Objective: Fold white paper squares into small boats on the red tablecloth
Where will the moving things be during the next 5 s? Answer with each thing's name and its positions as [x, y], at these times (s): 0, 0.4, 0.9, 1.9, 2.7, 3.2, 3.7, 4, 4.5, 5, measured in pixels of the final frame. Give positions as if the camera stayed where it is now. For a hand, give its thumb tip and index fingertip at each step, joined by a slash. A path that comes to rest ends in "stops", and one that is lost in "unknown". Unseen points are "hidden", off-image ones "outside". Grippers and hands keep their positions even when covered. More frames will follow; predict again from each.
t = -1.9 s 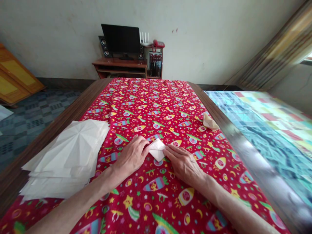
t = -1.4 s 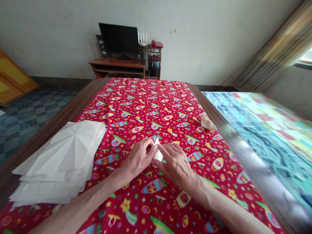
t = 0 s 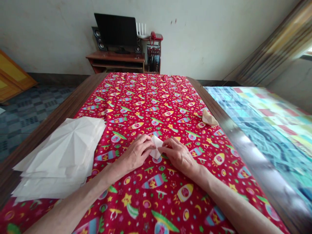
left hand: [151, 149]/[156, 149] [154, 150]/[155, 150] [153, 150]/[154, 150] [148, 154]/[152, 153] [146, 146]/[149, 141] [147, 144]/[149, 136] [149, 150]/[161, 144] [144, 152]/[159, 145] [142, 153]/[158, 145] [131, 156]/[149, 147]
right hand: [164, 151]/[158, 151] [165, 154]/[157, 154] [166, 159]/[156, 158] [162, 158]/[156, 153] [163, 143]/[164, 147] [162, 144]/[166, 147] [162, 143]/[166, 147] [165, 144]/[168, 147] [164, 151]/[161, 150] [165, 151]/[163, 150]

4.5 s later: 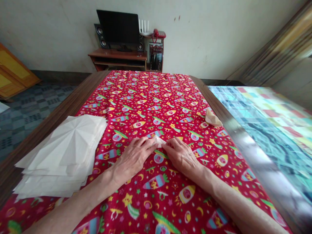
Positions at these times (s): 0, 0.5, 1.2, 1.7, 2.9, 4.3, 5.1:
folded white paper boat: [159, 142] [157, 143] [155, 141] [155, 139] [155, 145] [155, 147] [157, 139]
left hand: [144, 152]/[160, 145] [132, 155]/[151, 146] [151, 147]/[156, 139] [152, 143]/[156, 134] [149, 143]/[153, 142] [153, 145]/[149, 148] [152, 148]/[148, 143]
right hand: [166, 150]/[163, 150] [167, 151]/[165, 150] [161, 145]/[161, 146] [161, 144]/[161, 145] [162, 145]/[159, 143] [159, 145]/[163, 147] [161, 143]/[164, 149]

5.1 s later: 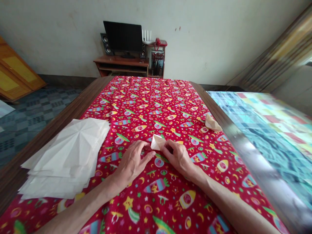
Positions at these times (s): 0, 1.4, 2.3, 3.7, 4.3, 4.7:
folded white paper boat: [158, 143] [157, 146] [157, 156] stops
left hand: [153, 151]/[149, 147] [152, 146]/[153, 149] [152, 156]/[152, 159] [152, 156]/[146, 158] [149, 156]/[142, 158] [150, 150]/[147, 153]
right hand: [162, 147]/[165, 153] [164, 150]/[160, 148] [162, 158]/[163, 160] [161, 156]/[163, 154] [163, 156]/[165, 156] [164, 155]/[165, 157]

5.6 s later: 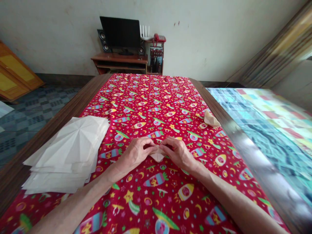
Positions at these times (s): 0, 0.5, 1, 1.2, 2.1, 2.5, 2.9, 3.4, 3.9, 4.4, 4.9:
folded white paper boat: [157, 154] [157, 147] [157, 139] [156, 142] [158, 143] [158, 143] [157, 144] [156, 143] [157, 142] [154, 138] [158, 147]
left hand: [156, 147]/[155, 150] [150, 140]/[149, 143] [143, 136]/[142, 138] [141, 139]/[141, 142] [157, 156]/[161, 143] [153, 155]/[158, 144] [142, 156]/[149, 145] [148, 138]/[148, 142] [147, 137]/[150, 133] [153, 139]/[155, 139] [155, 143]/[158, 140]
right hand: [161, 146]/[162, 151] [168, 139]/[169, 145] [173, 134]/[173, 139] [171, 137]/[172, 141] [169, 146]/[163, 142] [164, 160]/[160, 145] [169, 155]/[164, 146] [165, 144]/[165, 141] [165, 145]/[167, 146] [159, 152]/[161, 153] [160, 144]/[162, 148]

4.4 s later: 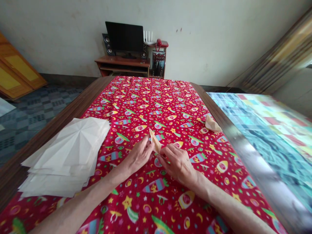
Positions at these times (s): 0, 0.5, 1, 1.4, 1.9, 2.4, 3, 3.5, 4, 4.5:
folded white paper boat: [156, 142] [159, 151] [160, 153] [160, 152] [160, 157] [169, 145] [215, 122] [215, 122] [213, 123] [210, 124]
left hand: [154, 142]/[156, 143] [156, 147]/[159, 144] [154, 150]/[159, 144] [157, 149]/[160, 141] [160, 147]/[161, 145] [158, 144]/[159, 138] [157, 148]/[161, 147] [157, 148]/[161, 148] stops
right hand: [160, 156]/[162, 158] [161, 148]/[163, 152] [165, 149]/[168, 156] [164, 149]/[168, 156] [161, 154]/[157, 153] [173, 142]/[169, 142] [222, 119]/[217, 121] [223, 121]/[218, 122] [221, 124]/[216, 124] [215, 126]/[214, 122]

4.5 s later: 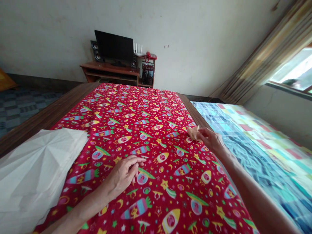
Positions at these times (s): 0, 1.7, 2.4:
left hand: [140, 163]/[147, 163] [192, 128]/[189, 127] [183, 128]/[188, 125]
right hand: [199, 135]/[197, 132] [196, 135]/[197, 140] [194, 135]/[193, 138]

